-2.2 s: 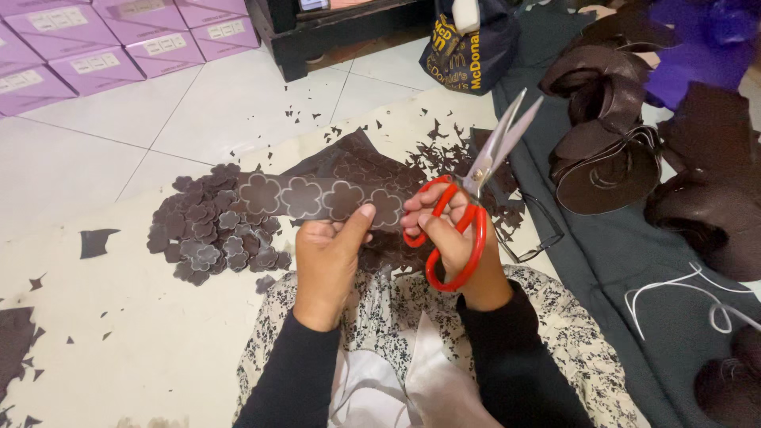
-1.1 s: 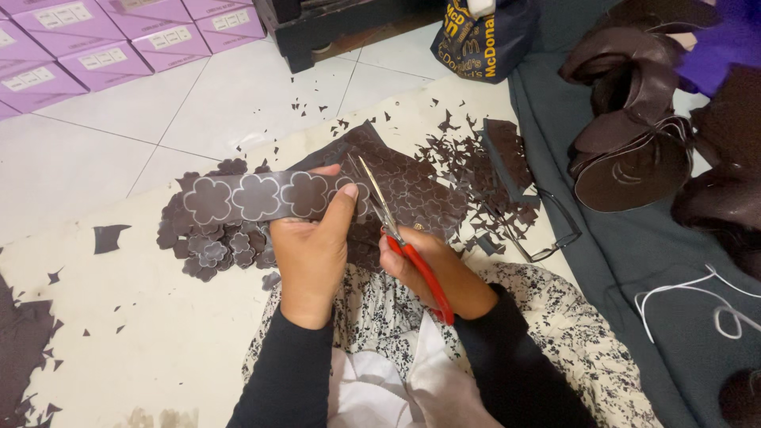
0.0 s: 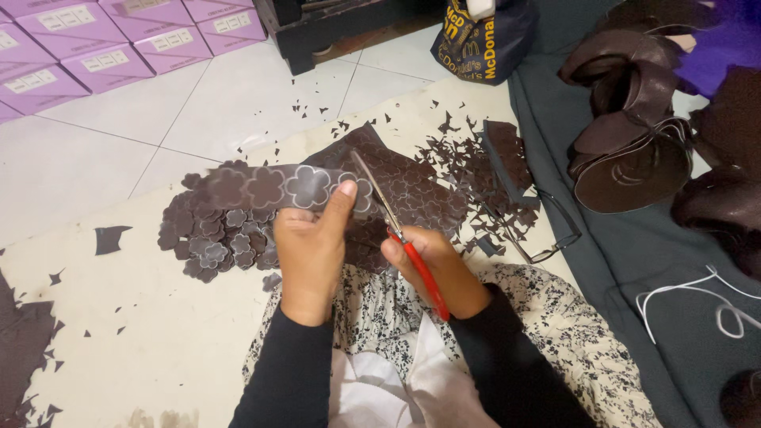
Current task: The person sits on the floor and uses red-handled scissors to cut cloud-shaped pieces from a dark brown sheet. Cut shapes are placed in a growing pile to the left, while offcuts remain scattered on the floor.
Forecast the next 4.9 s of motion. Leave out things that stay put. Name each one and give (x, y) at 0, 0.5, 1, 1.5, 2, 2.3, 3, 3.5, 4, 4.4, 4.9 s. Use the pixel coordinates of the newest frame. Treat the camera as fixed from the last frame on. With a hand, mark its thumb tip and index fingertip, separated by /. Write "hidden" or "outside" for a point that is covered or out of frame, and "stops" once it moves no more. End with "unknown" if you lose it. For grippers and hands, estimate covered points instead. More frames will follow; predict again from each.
brown strip with traced cloud shapes: (289, 188) (309, 179) (320, 150) (327, 151) (336, 151) (341, 156) (339, 148) (334, 167) (336, 164) (327, 139) (326, 129)
left hand: (349, 183)/(348, 194) (362, 200)/(364, 199) (346, 195)/(356, 186) (345, 191)/(355, 188) (351, 194)/(360, 195) (346, 189)/(352, 190) (353, 193)/(353, 187) (362, 192)/(358, 191) (358, 189)/(354, 188) (338, 185)/(343, 180) (342, 185)/(327, 147)

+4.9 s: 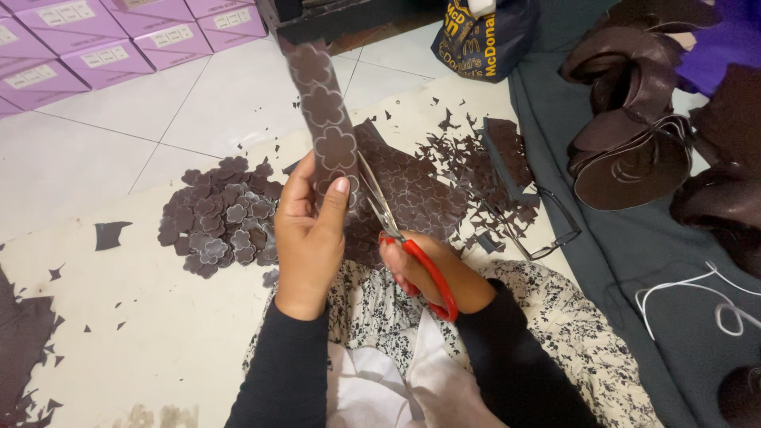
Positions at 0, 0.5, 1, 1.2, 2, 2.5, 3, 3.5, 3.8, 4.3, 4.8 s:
brown strip with traced cloud shapes: (327, 124) (347, 140) (349, 139) (354, 144) (358, 145) (363, 145) (380, 143) (378, 147) (378, 157) (373, 169) (369, 173)
left hand: (343, 180)/(328, 142) (354, 188)/(339, 143) (353, 188)/(339, 143) (358, 194)/(344, 145) (355, 191)/(344, 145) (357, 194)/(346, 147) (369, 196)/(378, 187) (365, 195)/(373, 188) (361, 196)/(369, 190) (351, 202)/(361, 199) (348, 201)/(360, 194)
right hand: (386, 249)/(400, 273) (385, 249)/(398, 269) (383, 248)/(393, 267) (390, 254)/(395, 269) (383, 250)/(396, 267) (388, 252)/(394, 266) (392, 249)/(389, 255) (394, 246)/(393, 258) (396, 254)/(401, 264) stops

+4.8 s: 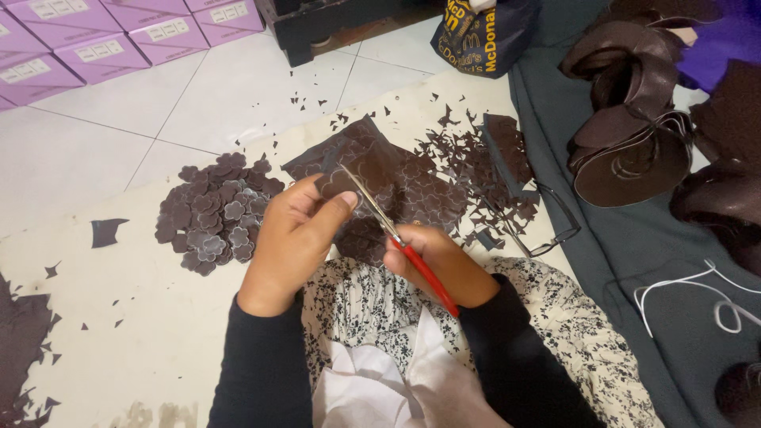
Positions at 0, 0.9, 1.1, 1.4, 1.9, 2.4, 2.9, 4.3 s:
brown strip with traced cloud shapes: (369, 170) (374, 155) (373, 137) (376, 142) (376, 156) (384, 157) (395, 165) (402, 173)
left hand: (347, 198)/(359, 191) (365, 193)/(360, 191) (368, 191)/(363, 194) (360, 188)/(365, 184) (354, 187)/(361, 187) (362, 187)/(367, 179) (365, 190)/(370, 187) (357, 185)/(365, 183)
right hand: (388, 257)/(403, 267) (386, 245)/(391, 257) (388, 241)/(392, 255) (389, 246)/(396, 258) (385, 248)/(405, 265) (384, 241)/(395, 257) (387, 244)/(390, 256) (383, 243)/(379, 258)

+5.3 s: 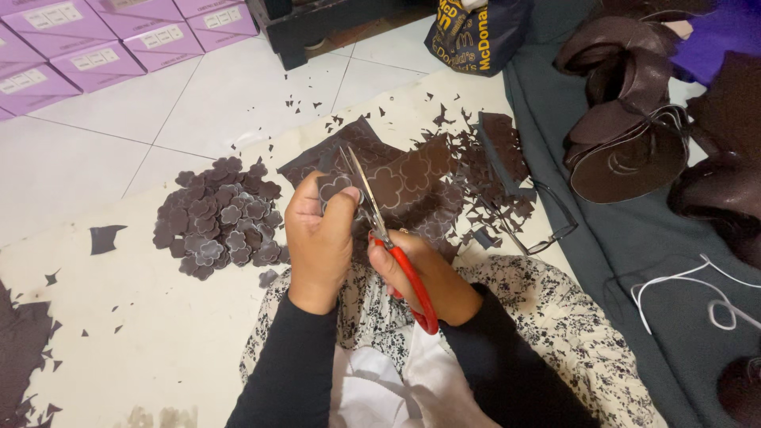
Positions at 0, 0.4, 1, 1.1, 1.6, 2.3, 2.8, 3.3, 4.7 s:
brown strip with traced cloud shapes: (395, 178) (392, 180) (392, 203) (391, 206) (399, 220) (401, 207) (398, 218) (399, 214) (407, 201)
left hand: (351, 192)/(355, 186) (346, 193)/(349, 187) (347, 192)/(351, 198) (344, 192)/(349, 201) (348, 199)/(352, 207) (348, 195)/(355, 198) (345, 202)/(352, 202) (343, 200)/(350, 203) (357, 201)/(357, 195)
right hand: (375, 252)/(380, 268) (371, 250)/(394, 267) (370, 259)/(374, 275) (373, 262)/(379, 281) (376, 260)/(383, 275) (376, 251)/(387, 271) (383, 270)/(390, 278) (382, 263)/(392, 274) (390, 258)/(395, 269)

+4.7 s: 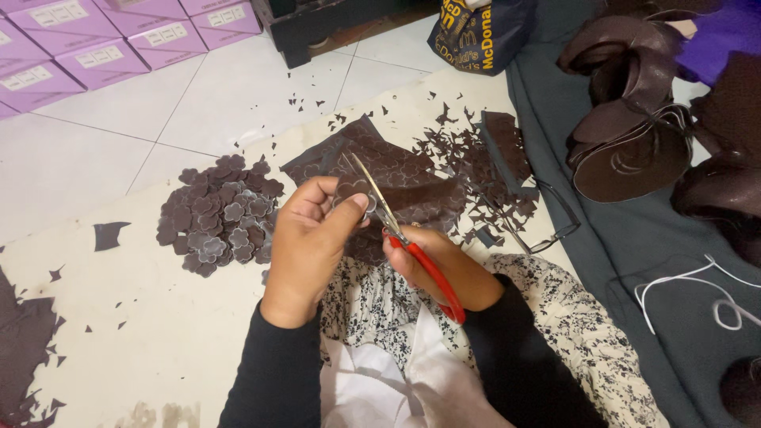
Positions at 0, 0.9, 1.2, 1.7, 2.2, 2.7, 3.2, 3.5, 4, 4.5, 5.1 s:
brown strip with traced cloud shapes: (410, 199) (398, 176) (388, 175) (368, 220) (366, 220) (368, 217) (365, 214) (361, 211) (363, 214) (366, 219) (364, 224)
left hand: (360, 198)/(360, 193) (356, 193)/(360, 189) (352, 193)/(356, 189) (342, 190)/(349, 188) (346, 188)/(353, 190) (350, 189)/(353, 186) (348, 187)/(350, 187) (343, 188)/(347, 185) (347, 190)/(351, 190) (353, 195)/(358, 194) (346, 195)/(353, 195)
right hand: (394, 255)/(397, 267) (384, 248)/(406, 264) (384, 249)/(403, 267) (382, 249)/(406, 272) (380, 249)/(401, 270) (379, 249)/(395, 262) (376, 244)/(396, 265) (373, 250)/(387, 263) (375, 248)/(387, 263) (377, 253)/(384, 264) (379, 253)/(399, 269)

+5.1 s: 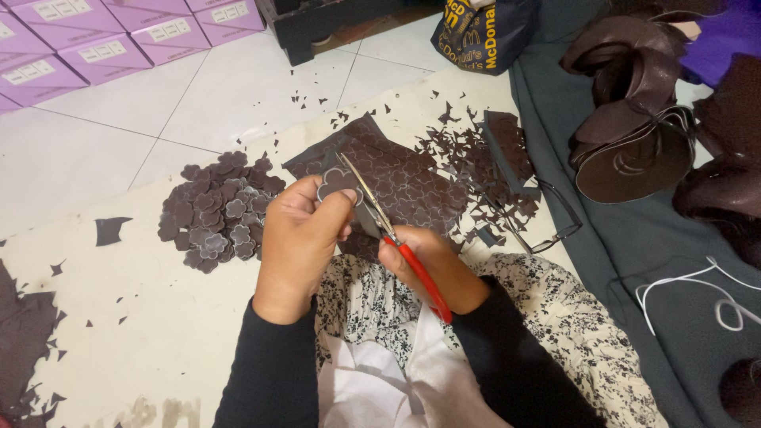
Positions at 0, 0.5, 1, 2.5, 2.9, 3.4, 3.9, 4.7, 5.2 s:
brown strip with traced cloud shapes: (366, 221) (365, 223) (368, 226) (365, 226) (362, 238) (355, 256) stops
right hand: (381, 251)/(401, 267) (381, 254)/(392, 261) (383, 251)/(391, 263) (382, 247)/(399, 265) (390, 235)/(399, 261) (390, 240)/(394, 259) (380, 247)/(393, 268) (376, 258)/(390, 268) (371, 254)/(389, 267)

